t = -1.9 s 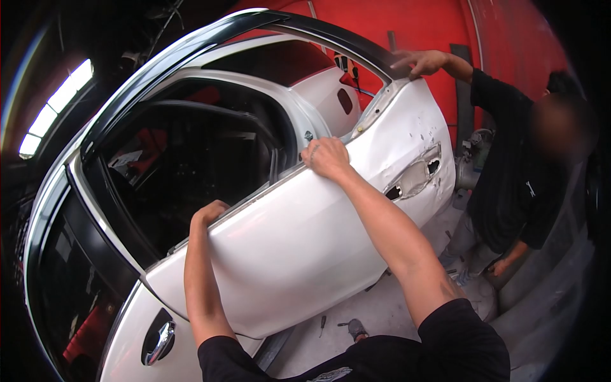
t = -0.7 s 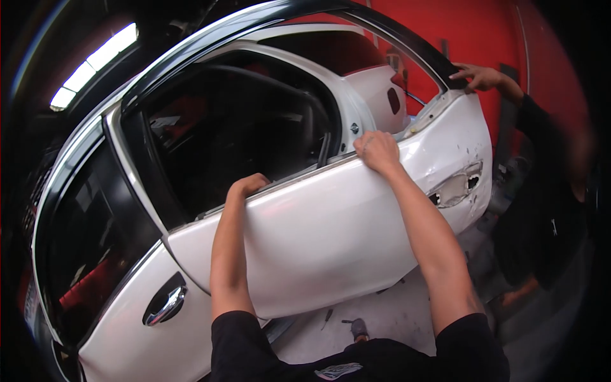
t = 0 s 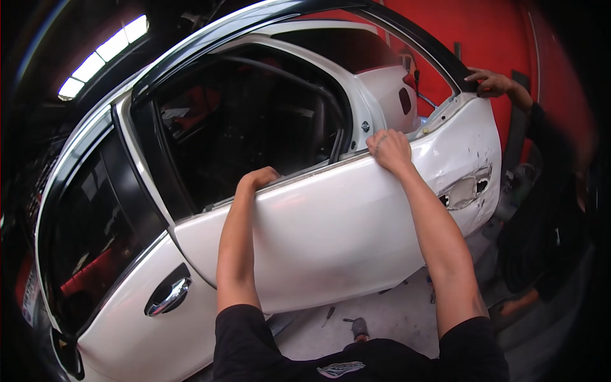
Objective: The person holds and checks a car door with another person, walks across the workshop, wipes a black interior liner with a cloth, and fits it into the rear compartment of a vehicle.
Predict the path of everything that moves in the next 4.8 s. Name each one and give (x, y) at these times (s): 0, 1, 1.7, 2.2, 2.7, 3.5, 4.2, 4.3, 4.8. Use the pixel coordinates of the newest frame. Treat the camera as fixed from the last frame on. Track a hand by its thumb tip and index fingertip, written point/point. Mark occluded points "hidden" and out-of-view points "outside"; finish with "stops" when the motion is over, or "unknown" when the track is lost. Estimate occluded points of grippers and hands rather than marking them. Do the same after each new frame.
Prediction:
white dented car door: (342, 218) (343, 219) (343, 219) (346, 218) (351, 220) stops

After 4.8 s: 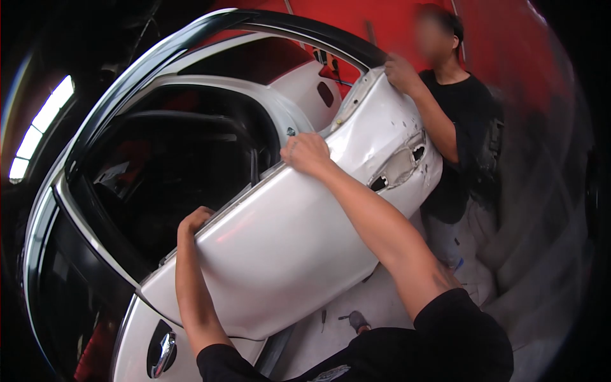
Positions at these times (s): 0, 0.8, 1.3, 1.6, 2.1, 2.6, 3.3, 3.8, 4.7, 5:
white dented car door: (296, 229) (298, 229) (302, 225) (303, 224) (305, 224) (306, 223) (306, 225) (308, 227) (299, 210) (303, 206)
left hand: (215, 222)/(217, 217) (215, 221)/(217, 217) (214, 221)/(216, 218) (213, 221)/(215, 218) (216, 221)/(216, 218) (215, 220)/(215, 218) (214, 221)/(212, 217) (217, 220)/(215, 216) (331, 101)/(334, 96) (348, 101)/(353, 97)

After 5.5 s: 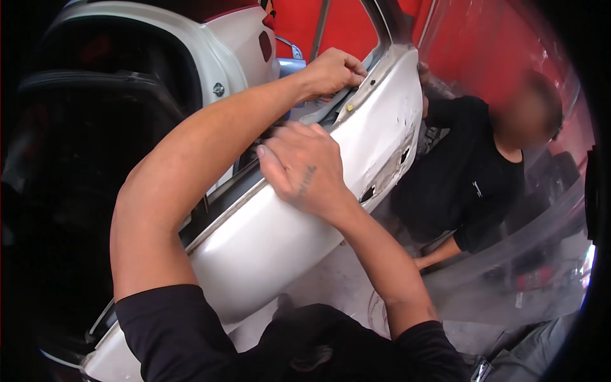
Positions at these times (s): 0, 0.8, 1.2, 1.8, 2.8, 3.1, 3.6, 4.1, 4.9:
white dented car door: (282, 229) (283, 225) (281, 229) (282, 226) (283, 222) (283, 222) (282, 223) (280, 220) (303, 216)
left hand: (364, 83)/(365, 81) (361, 82)/(363, 79) (362, 83)/(363, 79) (360, 85)/(366, 82) (356, 90)/(363, 85) (357, 92)/(365, 82) (353, 89)/(364, 85) (363, 88)/(363, 84) (363, 94)/(361, 87)
right hand: (268, 154)/(277, 157) (268, 152)/(267, 147) (265, 156)/(266, 150) (266, 151)/(263, 144) (270, 153)/(267, 147) (271, 153)/(266, 146) (271, 154)/(266, 147) (270, 153)/(266, 147) (274, 163)/(277, 155)

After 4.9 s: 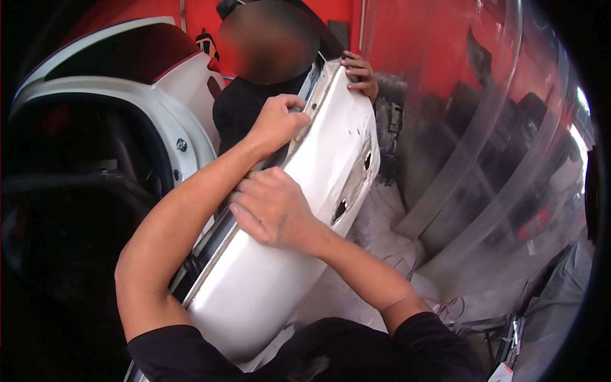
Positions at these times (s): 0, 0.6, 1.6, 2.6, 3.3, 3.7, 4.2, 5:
white dented car door: (282, 248) (273, 256) (280, 247) (281, 246) (282, 240) (297, 260) (260, 323) (239, 354)
left hand: (307, 121)/(305, 114) (304, 112)/(309, 109) (303, 113)/(308, 114) (301, 116)/(310, 111) (304, 112)/(311, 111) (326, 103)/(320, 93) (387, 349)/(385, 329) outside
right hand: (241, 210)/(242, 202) (239, 209)/(239, 202) (317, 112)/(316, 104) (313, 113)/(315, 107) (302, 176)/(293, 164) (273, 220)/(270, 198) (268, 240)/(258, 222) (260, 234)/(244, 215)

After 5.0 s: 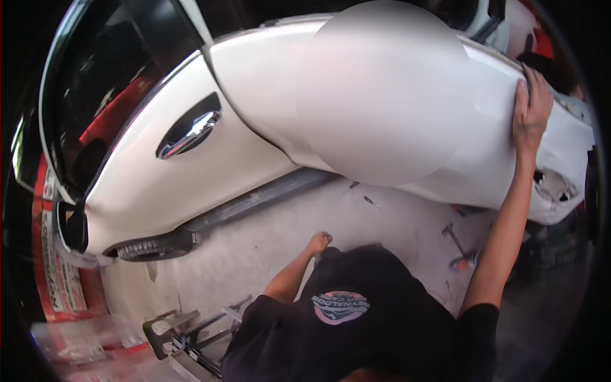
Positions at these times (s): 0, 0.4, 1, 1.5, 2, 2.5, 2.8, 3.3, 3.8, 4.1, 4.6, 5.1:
white dented car door: (401, 110) (398, 104) (401, 132) (404, 110) (410, 103) (396, 102) (384, 109) (382, 114) (377, 106) (394, 107) (406, 113) (401, 111)
left hand: (331, 239)/(330, 240) (308, 247)/(310, 248) (266, 261)/(273, 259) (277, 255)/(282, 257) (287, 243)/(290, 244) (269, 242)/(271, 243) (251, 244)/(253, 245) (238, 249)/(240, 250) (237, 242)/(240, 243) (247, 229)/(249, 231) (273, 209)/(277, 211) (264, 215)/(267, 217)
right hand: (525, 82)/(527, 67) (522, 77)/(527, 63) (507, 76)/(514, 66) (388, 34)/(389, 11) (369, 33)/(377, 20) (364, 28)/(374, 22) (358, 28)/(367, 21) (357, 29)/(372, 19) (355, 34)/(368, 19) (526, 78)/(535, 74) (565, 106)/(571, 112) (567, 107)/(571, 109)

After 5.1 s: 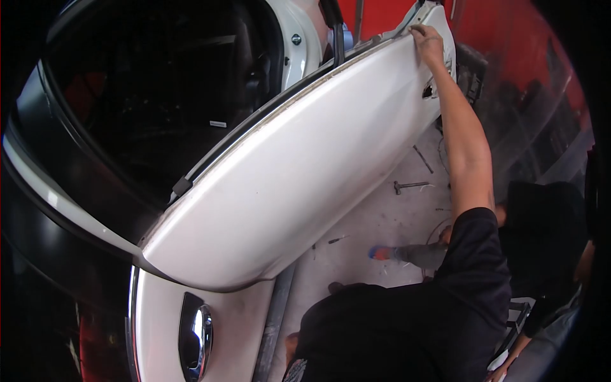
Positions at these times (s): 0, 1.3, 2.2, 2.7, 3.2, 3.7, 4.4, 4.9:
left hand: (301, 332)/(303, 331) (310, 337)/(310, 334) (322, 364)/(322, 362) outside outside outside outside outside
right hand: (412, 29)/(413, 26) (340, 260)/(334, 256) (330, 287)/(330, 286) (353, 328)/(352, 324) outside/(292, 381) outside outside outside

